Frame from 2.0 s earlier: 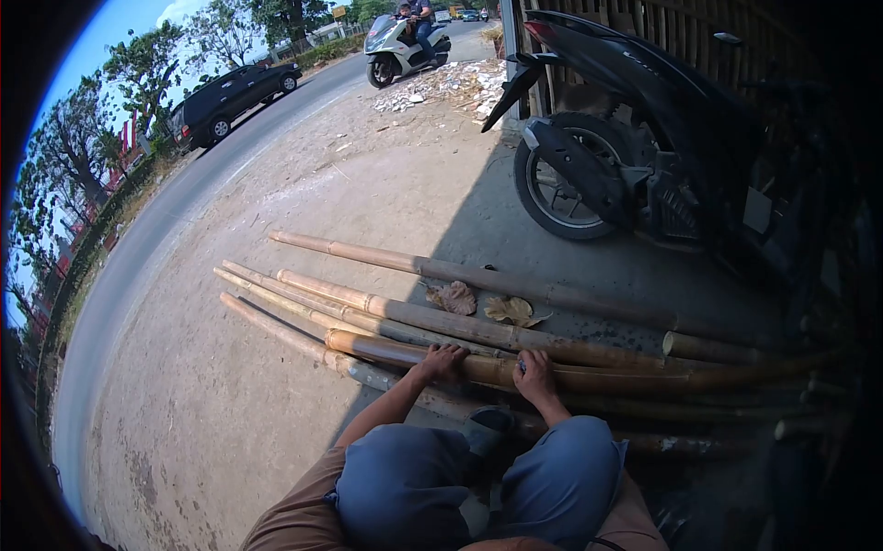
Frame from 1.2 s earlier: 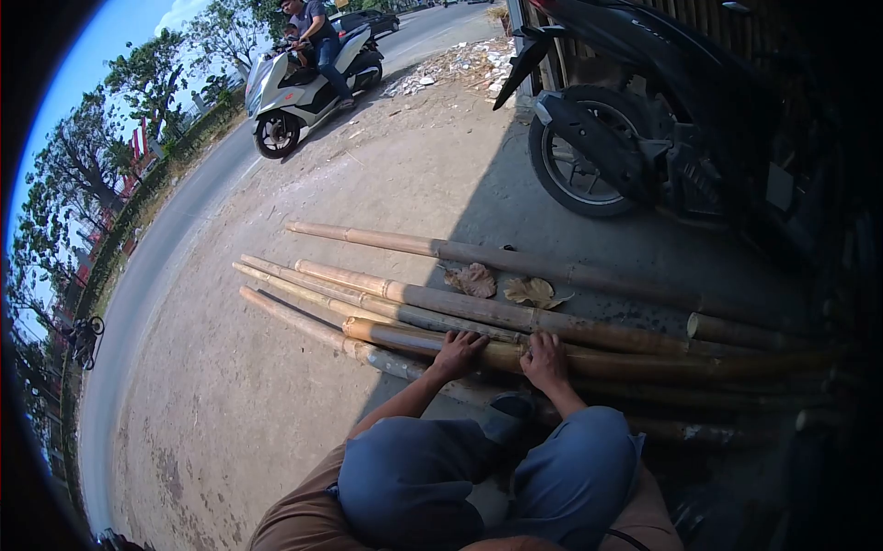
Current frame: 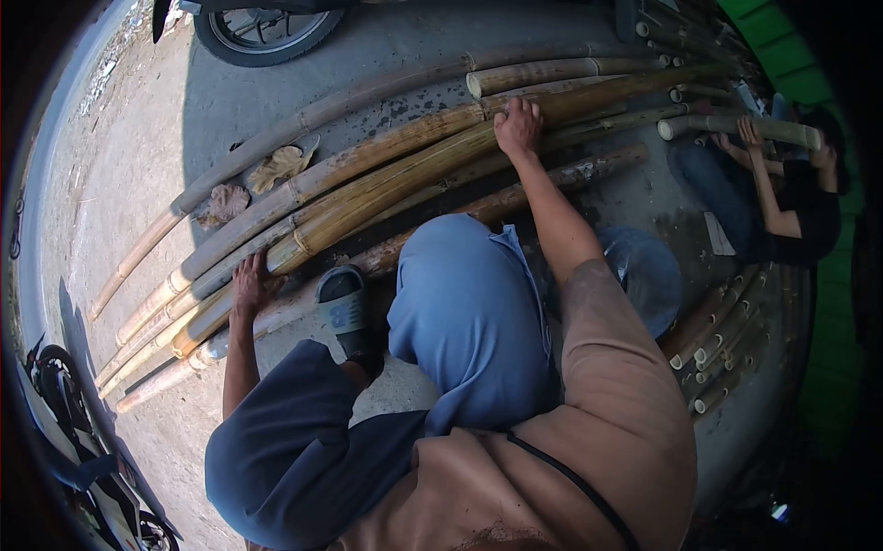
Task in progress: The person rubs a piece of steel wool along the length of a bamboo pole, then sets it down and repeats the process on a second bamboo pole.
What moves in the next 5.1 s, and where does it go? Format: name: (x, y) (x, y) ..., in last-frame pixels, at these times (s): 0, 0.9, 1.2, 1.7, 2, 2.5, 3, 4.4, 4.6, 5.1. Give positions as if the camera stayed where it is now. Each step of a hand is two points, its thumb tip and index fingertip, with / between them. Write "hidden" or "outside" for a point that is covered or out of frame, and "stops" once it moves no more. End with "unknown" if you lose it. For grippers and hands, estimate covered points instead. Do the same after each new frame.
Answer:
steel wool scrubber: (506, 114) (477, 117) (310, 256) (309, 256) (308, 256) (527, 127) (336, 218) (634, 309) (664, 279) (460, 138)
thick golden-brown bamboo pole: (407, 174) (387, 197) (401, 198) (386, 212) (371, 224) (389, 210) (416, 196) (419, 193) (410, 197) (371, 202)
right hand: (496, 114)/(501, 109) (448, 126)/(455, 123) (312, 246)/(311, 238) (510, 126)/(517, 125) (314, 239)/(313, 234) (517, 124)/(523, 123) (337, 219)/(342, 212) (606, 297)/(604, 287) (643, 269)/(640, 258) (450, 137)/(458, 131)

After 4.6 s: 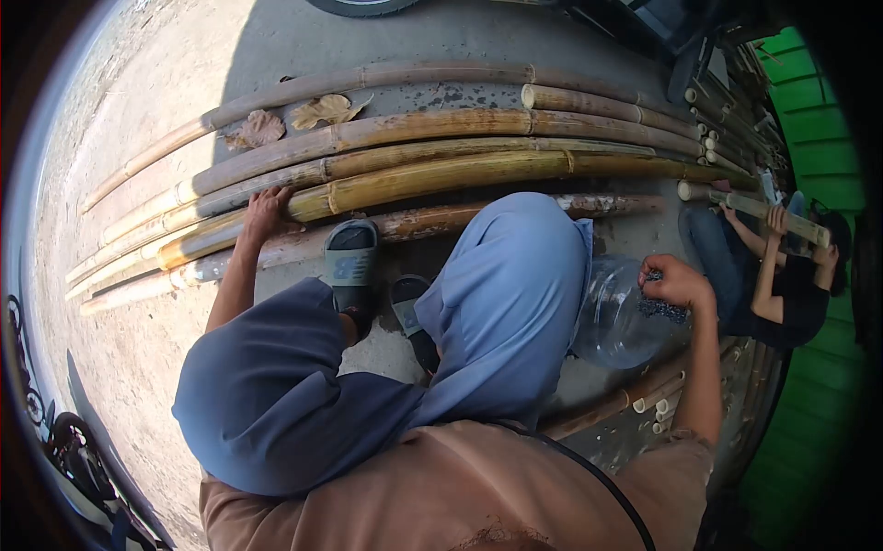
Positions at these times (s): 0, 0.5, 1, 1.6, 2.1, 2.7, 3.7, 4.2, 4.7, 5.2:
steel wool scrubber: (660, 300) (504, 135) (397, 150) (324, 163) (368, 164) (425, 168) (526, 160) (366, 184) (500, 145) (488, 155)
thick golden-brown bamboo pole: (444, 174) (392, 167) (385, 173) (385, 166) (390, 174) (391, 172) (478, 171) (462, 168) (425, 179) (446, 199)
left hand: (298, 231)/(293, 187) (297, 216)/(285, 178) (297, 214)/(287, 171) (299, 215)/(289, 174) (297, 209)/(286, 177) (286, 199)/(282, 179) (294, 215)/(288, 191) (297, 229)/(290, 188) (284, 232)/(282, 190) (169, 256)/(160, 220)
right hand: (644, 287)/(642, 278) (496, 130)/(504, 128) (396, 148)/(400, 140) (331, 160)/(336, 154) (557, 134)/(563, 130) (424, 162)/(427, 150) (516, 154)/(522, 152) (364, 180)/(370, 173) (492, 144)/(499, 143) (478, 156)/(483, 149)

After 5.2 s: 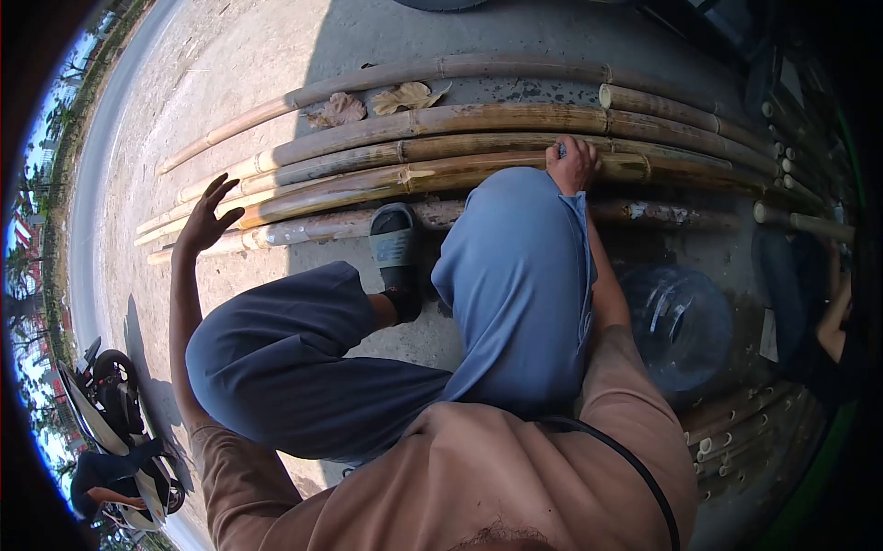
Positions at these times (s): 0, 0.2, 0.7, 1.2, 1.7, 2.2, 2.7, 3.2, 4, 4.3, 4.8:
steel wool scrubber: (561, 149) (606, 149) (549, 154) (485, 163) (422, 177) hidden hidden hidden hidden (408, 183) (442, 172)
thick golden-brown bamboo pole: (517, 165) (517, 165) (517, 165) (517, 165) (448, 183) (463, 183) (448, 189) (450, 189) (451, 187) (450, 185) (458, 185)
left hand: (240, 212)/(236, 180) (148, 242)/(134, 220) (178, 178)/(168, 126) (337, 147)/(329, 131) (389, 194)/(371, 179) (399, 196)/(376, 177) stops
right hand: (552, 148)/(556, 143) (596, 145)/(602, 142) (437, 200)/(441, 190) (619, 180)/(624, 179) (423, 173)/(420, 164) (591, 144)/(595, 145) (547, 150)/(547, 145) (471, 157)/(472, 153) (559, 143)/(561, 138) (412, 178)/(410, 171) (605, 144)/(611, 144)

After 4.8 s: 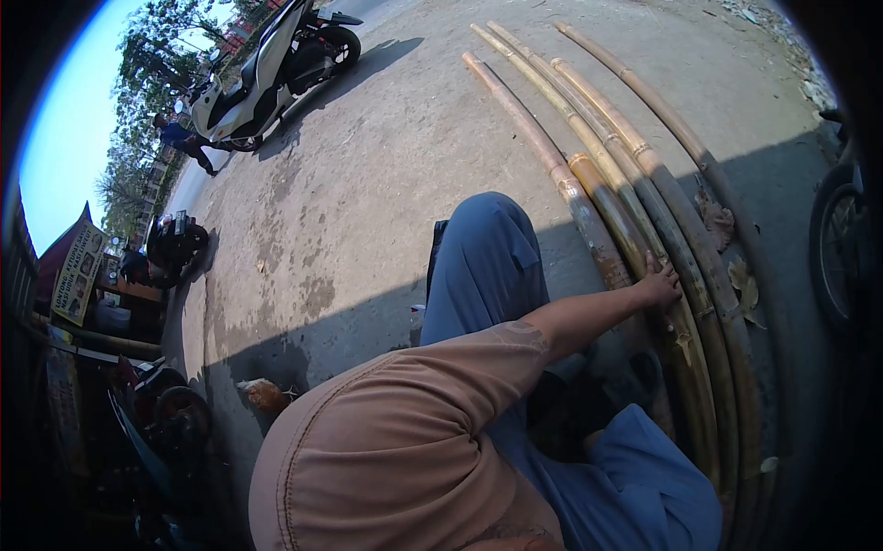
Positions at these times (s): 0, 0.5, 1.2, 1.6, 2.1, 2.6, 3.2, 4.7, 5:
steel wool scrubber: (701, 369) (712, 395) (696, 351) (697, 354) (699, 358) (723, 517) (717, 426) (695, 376) (716, 511)
thick golden-brown bamboo pole: (698, 399) (697, 394) (697, 391) (698, 396) (709, 419) (713, 438) (712, 436) (709, 456) (702, 435)
left hand: (666, 333)/(677, 298) (665, 332)/(677, 296) (666, 333)/(676, 295) (662, 334)/(677, 295) (661, 330)/(676, 295) (652, 319)/(681, 301) stops
right hand: (733, 486)/(732, 490) (714, 393)/(716, 391) (702, 353)/(704, 352) (737, 479)/(737, 482) (703, 363)/(706, 362) (727, 508)/(728, 510) (720, 425)/(723, 425) (696, 383)/(702, 383) (719, 503)/(722, 504)

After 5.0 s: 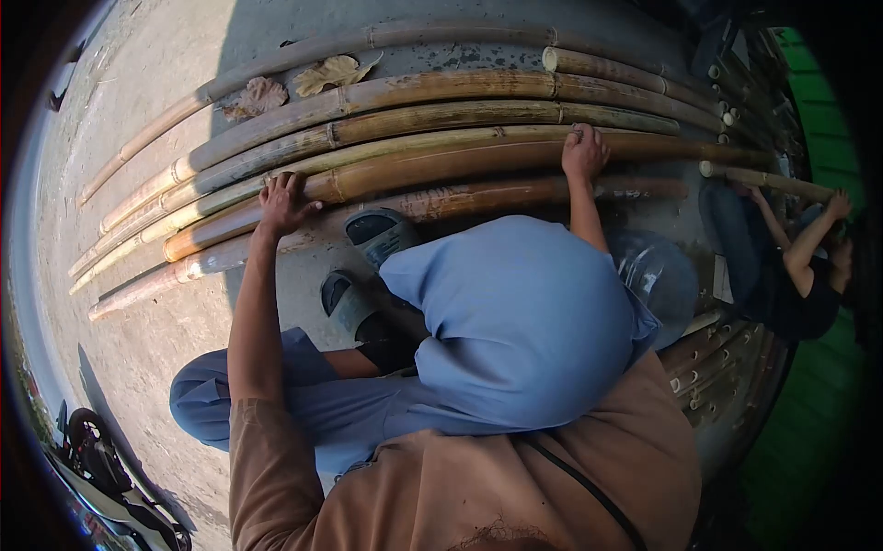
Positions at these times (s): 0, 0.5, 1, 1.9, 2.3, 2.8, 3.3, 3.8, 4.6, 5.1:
steel wool scrubber: (575, 134) (334, 174) (521, 128) (390, 150) (548, 127) (351, 167) (564, 137) (455, 139) (434, 142) (366, 159)
right hand: (566, 130)/(569, 126) (338, 179)/(340, 164) (518, 130)/(524, 125) (393, 152)/(400, 144) (534, 126)/(542, 127) (357, 165)/(363, 153) (550, 132)/(559, 133) (450, 140)/(456, 136) (435, 142)/(440, 139) (369, 159)/(375, 149)

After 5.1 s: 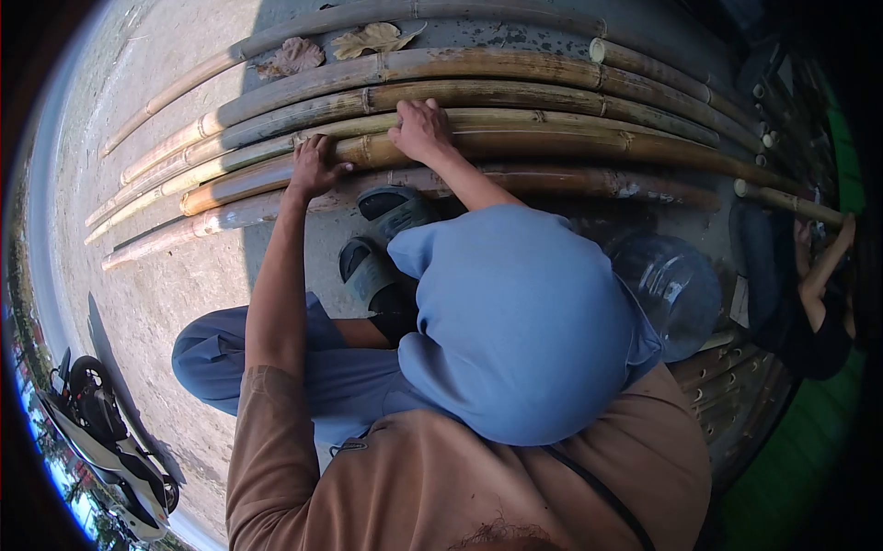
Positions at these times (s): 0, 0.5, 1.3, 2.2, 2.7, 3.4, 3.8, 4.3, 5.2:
steel wool scrubber: (400, 127) (614, 147) (611, 150) (549, 138) (551, 108) (450, 141) (560, 128) (565, 130) (608, 133)
left hand: (349, 166)/(334, 136) (350, 167)/(335, 139) (349, 175)/(335, 143) (364, 176)/(329, 143) stops
right hand: (403, 127)/(411, 117) (605, 115)/(612, 122) (608, 116)/(616, 123) (539, 107)/(549, 107) (542, 106)/(551, 108) (429, 115)/(440, 109) (531, 100)/(548, 108) (534, 102)/(548, 100) (577, 105)/(589, 106)

